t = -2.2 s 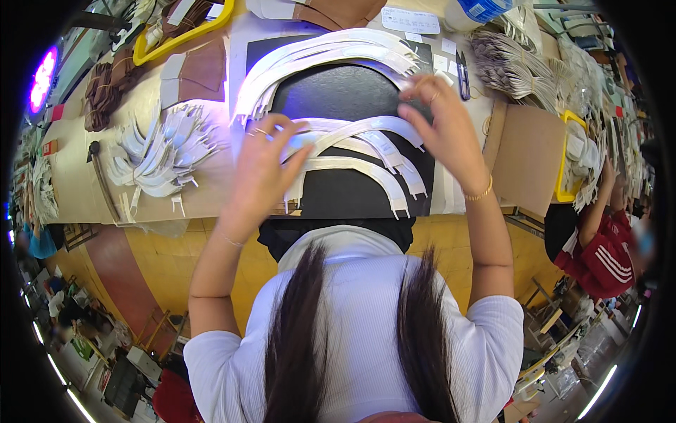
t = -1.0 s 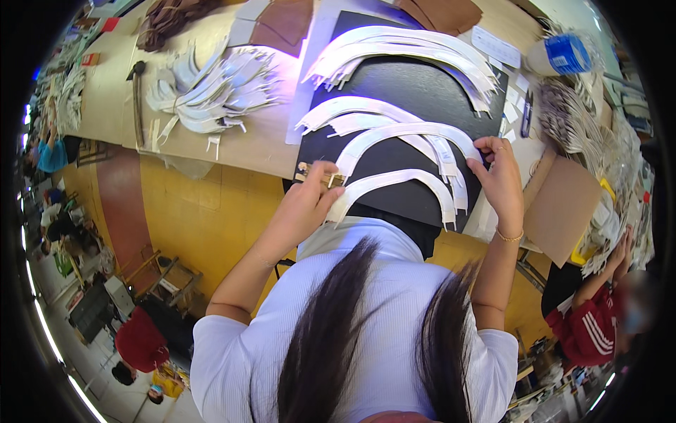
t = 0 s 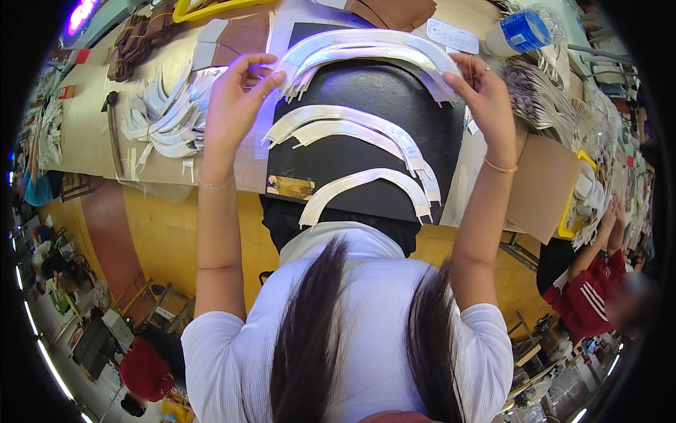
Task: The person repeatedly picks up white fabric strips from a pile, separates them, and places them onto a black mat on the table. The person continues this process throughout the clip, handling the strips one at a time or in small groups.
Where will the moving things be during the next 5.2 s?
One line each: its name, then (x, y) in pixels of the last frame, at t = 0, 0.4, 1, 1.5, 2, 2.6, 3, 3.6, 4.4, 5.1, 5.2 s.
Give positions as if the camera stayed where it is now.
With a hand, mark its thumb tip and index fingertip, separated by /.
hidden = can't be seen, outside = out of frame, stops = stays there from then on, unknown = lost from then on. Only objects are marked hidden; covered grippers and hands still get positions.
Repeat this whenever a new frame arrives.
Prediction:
curved white fabric strip: (353, 114) (353, 114) (352, 117) (352, 116) (351, 116) (351, 112) (352, 114) (361, 112) (357, 102) (361, 91) (359, 97)
left hand: (284, 74)/(275, 60) (283, 142)/(270, 121) (284, 141)/(274, 123) (284, 141)/(273, 124) (288, 142)/(277, 127) (293, 133)/(285, 125) (292, 132)/(286, 130) (290, 129)/(282, 125) (283, 109)/(284, 112) (283, 107)/(278, 111) (281, 110)/(277, 113)
right hand: (442, 74)/(446, 61) (423, 161)/(429, 142) (410, 169)/(420, 147) (409, 169)/(421, 149) (409, 163)/(419, 156) (408, 153)/(416, 146) (410, 149)/(416, 143) (434, 135)/(434, 138) (434, 126)/(431, 131) (441, 112)/(440, 102) (436, 111)/(434, 102)

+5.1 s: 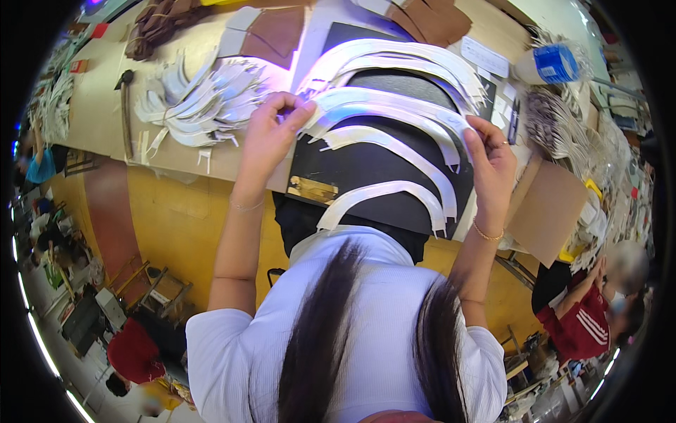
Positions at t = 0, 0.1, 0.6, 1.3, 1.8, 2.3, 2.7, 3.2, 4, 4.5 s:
curved white fabric strip: (389, 99) (387, 104) (389, 105) (399, 52) hidden hidden hidden hidden hidden hidden
short translucent tape piece: hidden hidden hidden hidden (446, 147) (446, 147) (446, 147) (444, 147) (440, 149) (513, 198)
left hand: (310, 107)/(304, 110) (308, 109)/(302, 112) (304, 109)/(299, 115) (306, 71)/(297, 75) (401, 164)/(408, 133) (426, 181)/(432, 140) (426, 177)/(424, 141) (423, 172)/(414, 147) (414, 159)/(411, 143) (407, 155)/(417, 132)
right hand: (467, 131)/(466, 120) (462, 129)/(460, 119) (459, 127)/(456, 117) (478, 85)/(476, 76) (441, 130)/(438, 121) (434, 139)/(424, 116) (420, 125)/(421, 116) (427, 128)/(428, 121) (424, 131)/(426, 122) (530, 205)/(531, 210)

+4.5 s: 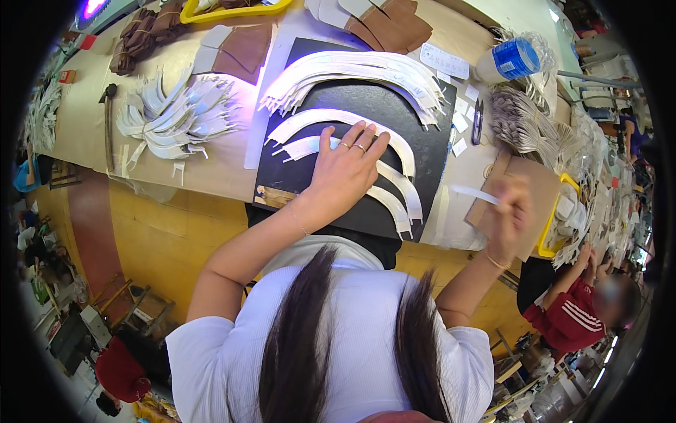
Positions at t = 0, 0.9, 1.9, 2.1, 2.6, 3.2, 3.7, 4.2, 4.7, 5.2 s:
curved white fabric strip: (344, 116) (346, 115) (346, 117) (346, 117) (346, 117) (346, 117) (346, 117) (346, 117) (346, 117) (358, 124)
short translucent tape piece: (475, 194) (413, 135) (394, 151) (393, 149) (393, 146) (393, 145) (393, 144) (392, 144) hidden hidden
left hand: (369, 162)/(378, 138) (378, 159)/(376, 136) (392, 212)/(395, 178) (392, 210)/(395, 176) (391, 207)/(395, 175) (395, 208)/(397, 175) (398, 210)/(400, 175) (399, 211)/(400, 175) (400, 180)/(402, 160) (349, 112)/(349, 98)
right hand: (494, 199)/(496, 204) (396, 116)/(395, 111) (369, 132)/(366, 129) (369, 130)/(366, 126) (369, 130)/(367, 124) (372, 129)/(367, 123) (379, 127)/(373, 123) (379, 127)/(375, 120) (439, 131)/(438, 103) (392, 160)/(395, 142)

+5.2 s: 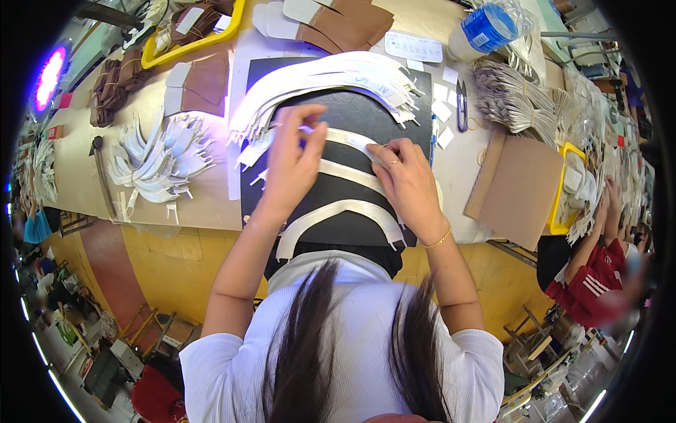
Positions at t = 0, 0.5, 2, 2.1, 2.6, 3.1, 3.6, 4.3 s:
curved white fabric strip: (334, 134) (320, 132) (297, 135) (290, 140) (286, 143) (287, 144) (320, 134) (317, 69)
left hand: (318, 127)/(316, 111) (265, 164)/(244, 153) (267, 161)/(264, 150) (272, 167)/(269, 154) (283, 177)/(281, 158) (286, 180)/(281, 159) (276, 164)/(269, 151) (235, 117)/(229, 113)
right hand: (376, 166)/(375, 146) (382, 166)/(391, 151) (309, 144)/(305, 135) (298, 144)/(295, 136) (299, 150)/(298, 141) (296, 146)/(292, 138) (357, 143)/(362, 122) (407, 85)/(414, 76)

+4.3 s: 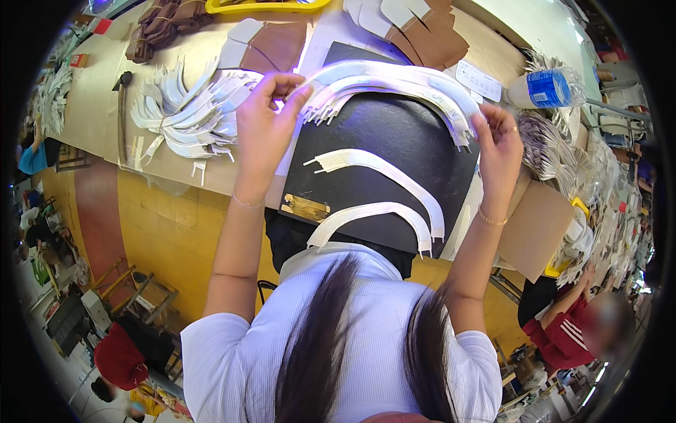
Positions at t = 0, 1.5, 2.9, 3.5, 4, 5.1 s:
curved white fabric strip: (392, 171) (392, 171) (392, 171) (388, 167) (391, 159) (380, 147)
short translucent tape piece: hidden (433, 219) (434, 218) (452, 235) (499, 301) (423, 199)
left hand: (310, 91)/(303, 85) (398, 226)/(403, 199) (404, 229)/(412, 194) (402, 239)/(417, 193) (398, 225)/(402, 171) (409, 263)/(425, 236)
right hand: (472, 115)/(478, 109) (420, 200)/(422, 193) (431, 205)/(426, 195) (462, 255)/(469, 249) (510, 309)/(520, 306) (420, 183)/(417, 175)

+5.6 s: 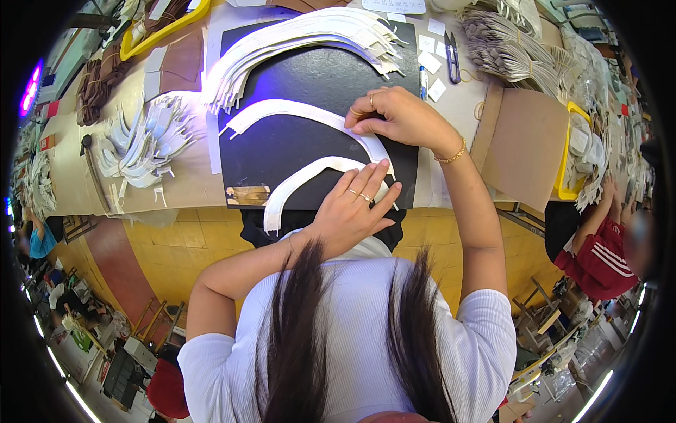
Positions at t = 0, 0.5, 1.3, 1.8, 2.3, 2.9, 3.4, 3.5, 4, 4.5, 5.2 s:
curved white fabric strip: (317, 114) (317, 114) (317, 114) (317, 114) (317, 114) (317, 114) (317, 114) (317, 114) (309, 104) (328, 163) (315, 167)
left hand: (386, 222)/(397, 186) (386, 221)/(397, 189) (392, 223)/(399, 184) (393, 214)/(391, 187) (397, 211)/(387, 194) (401, 208)/(393, 189) (360, 132)/(357, 118) (342, 134)/(338, 118) (241, 127)/(222, 119) (264, 221)/(266, 218) (243, 197)/(245, 184)
right hand: (357, 130)/(351, 124) (356, 131)/(351, 125) (357, 132)/(353, 125) (358, 128)/(355, 124) (356, 128)/(355, 125) (354, 121)/(353, 91) (392, 149)/(398, 140) (385, 165)/(394, 154) (367, 137)/(378, 122) (382, 176)/(386, 160) (375, 188)/(384, 172)

